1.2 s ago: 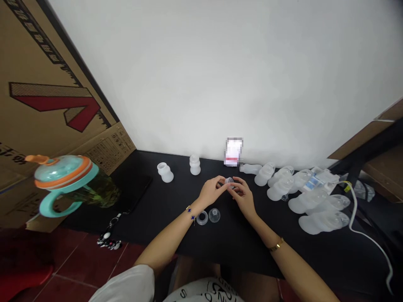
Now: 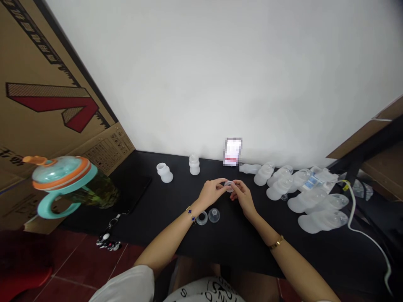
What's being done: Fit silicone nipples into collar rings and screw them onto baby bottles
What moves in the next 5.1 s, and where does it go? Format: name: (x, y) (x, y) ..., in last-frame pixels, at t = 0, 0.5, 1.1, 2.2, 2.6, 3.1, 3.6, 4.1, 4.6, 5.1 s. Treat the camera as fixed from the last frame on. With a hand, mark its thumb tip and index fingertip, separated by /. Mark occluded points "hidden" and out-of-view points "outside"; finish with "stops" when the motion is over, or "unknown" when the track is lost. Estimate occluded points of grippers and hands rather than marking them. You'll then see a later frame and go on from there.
left hand: (230, 186)/(229, 182) (228, 187)/(230, 184) (229, 187)/(230, 185) (231, 189)/(231, 185) (227, 189)/(227, 186) (224, 188)/(224, 188) (228, 186)/(228, 182) (228, 189)/(227, 187) (227, 188)/(227, 187) (227, 188)/(224, 189)

